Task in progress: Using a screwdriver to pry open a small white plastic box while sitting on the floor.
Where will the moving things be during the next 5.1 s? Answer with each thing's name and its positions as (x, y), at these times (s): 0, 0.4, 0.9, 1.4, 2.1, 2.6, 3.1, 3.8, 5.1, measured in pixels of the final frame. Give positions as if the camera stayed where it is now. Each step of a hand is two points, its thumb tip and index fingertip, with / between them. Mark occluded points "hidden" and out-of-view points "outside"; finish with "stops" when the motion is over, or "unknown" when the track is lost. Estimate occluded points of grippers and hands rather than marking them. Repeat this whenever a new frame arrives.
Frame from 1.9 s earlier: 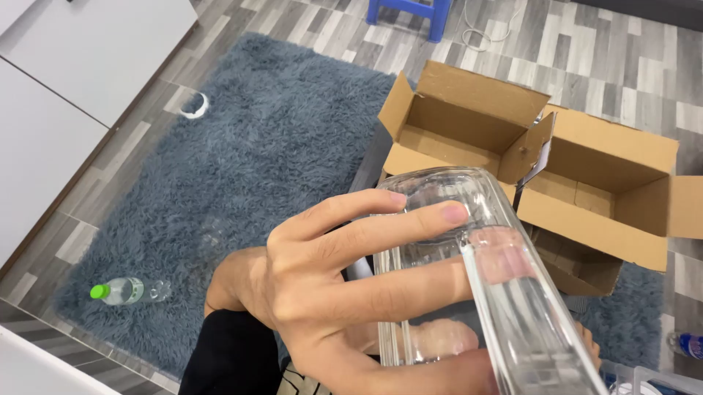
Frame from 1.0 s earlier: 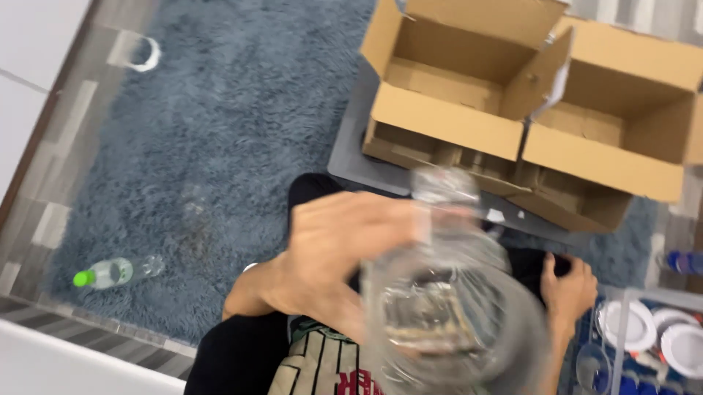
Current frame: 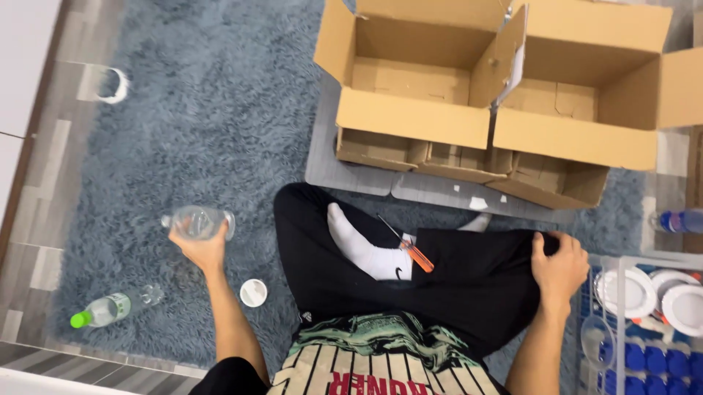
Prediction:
clear glass pitcher: (201, 224) (206, 239) stops
small white plastic box with blue end: hidden hidden hidden hidden outside (451, 226) (436, 196) (433, 198) (429, 197)
left hand: (224, 219)/(179, 220) (227, 234)/(191, 241) (202, 239)/(168, 263) (412, 265)/(412, 243) (410, 265)/(406, 243) (442, 229)/(448, 210) (429, 198)/(434, 190) stops
right hand: (539, 236)/(550, 234) (542, 241)/(553, 237) (596, 316)/(605, 311) outside outside (459, 237)/(468, 221) (438, 205)/(444, 190) stops

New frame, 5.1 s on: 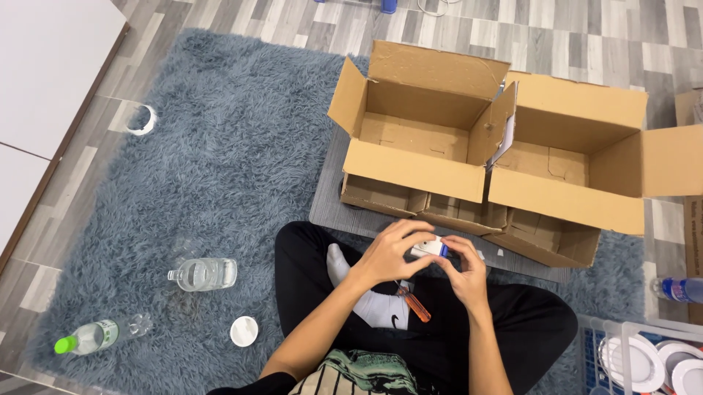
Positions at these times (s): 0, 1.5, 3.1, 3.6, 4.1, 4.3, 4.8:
small white plastic box with blue end: (431, 248) (449, 251) (428, 238) stops
left hand: (432, 253)/(435, 239) (473, 230)/(475, 225) unknown
right hand: (436, 257)/(443, 241) (437, 256)/(445, 243) (435, 248)/(444, 234) (434, 246)/(443, 233) (435, 246)/(445, 232) (434, 248)/(442, 233) (446, 272)/(449, 262)

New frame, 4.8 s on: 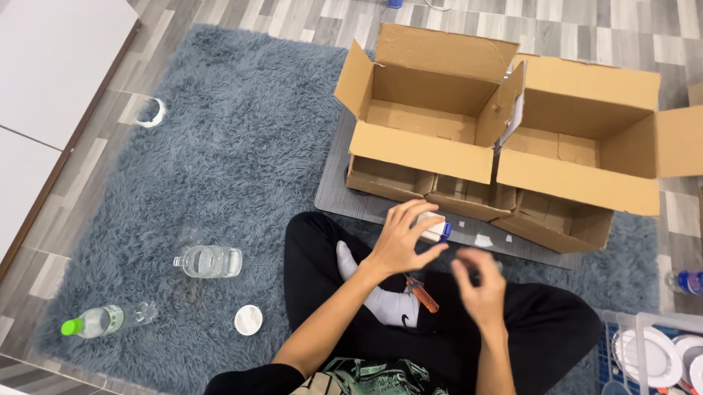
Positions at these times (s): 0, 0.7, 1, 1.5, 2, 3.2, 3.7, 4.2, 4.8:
orange-handled screwdriver: (418, 291) (440, 288) (521, 294) (525, 286) (517, 278) stops
right hand: (452, 264)/(456, 254) (462, 299)/(454, 292) (571, 312)/(563, 308) (570, 307)/(568, 301) (563, 296)/(559, 292) (567, 296)/(560, 292) (564, 294)/(557, 289) (561, 289)/(551, 287) (544, 286)/(534, 289)

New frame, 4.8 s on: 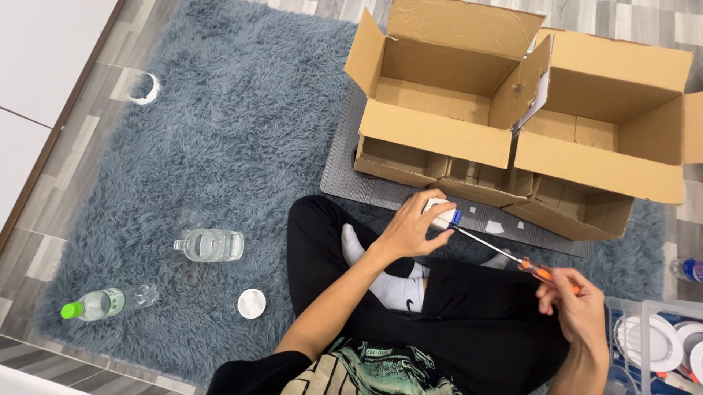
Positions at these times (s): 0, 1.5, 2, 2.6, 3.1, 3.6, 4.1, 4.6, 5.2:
right hand: (555, 273)/(545, 275) (543, 268)/(536, 273) (549, 264)/(538, 261) (547, 263)/(536, 262) (556, 259)/(539, 256) (551, 266)/(543, 258) (545, 271)/(546, 257) (544, 274)/(552, 259) (547, 272)/(556, 261)

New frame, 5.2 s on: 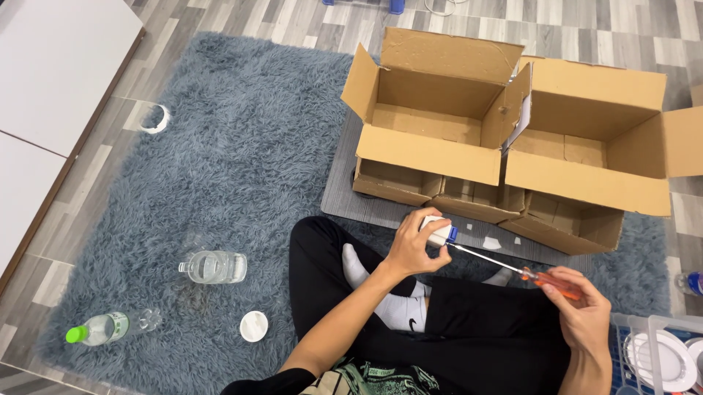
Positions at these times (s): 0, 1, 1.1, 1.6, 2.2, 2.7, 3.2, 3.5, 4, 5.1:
left hand: (443, 246)/(447, 222) (443, 246)/(447, 221) (444, 246)/(448, 221) (445, 246)/(447, 222) (453, 246)/(455, 225) (428, 212)/(437, 206) (447, 239)/(448, 222) (446, 249)/(450, 217) (432, 249)/(447, 233) (448, 242)/(448, 237)
right hand: (545, 288)/(554, 276) (549, 282)/(546, 278) (548, 287)/(549, 280) (551, 283)/(545, 279) (556, 293)/(554, 287) (558, 292)/(556, 286) (561, 294)/(561, 284) (562, 293)/(562, 279) (563, 288)/(562, 281) (556, 282)/(552, 278)

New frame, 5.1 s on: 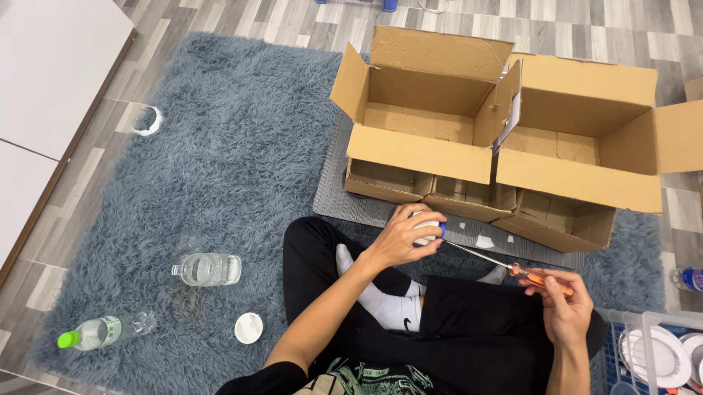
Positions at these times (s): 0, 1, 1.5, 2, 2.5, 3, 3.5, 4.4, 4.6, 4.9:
right hand: (548, 279)/(544, 275) (539, 270)/(524, 273) (537, 276)/(527, 270) (531, 284)/(532, 270) (530, 285)/(535, 274) (533, 284)/(535, 275) (534, 281)/(534, 275) (538, 273)/(529, 270) (535, 281)/(534, 273) (533, 289)/(538, 276)

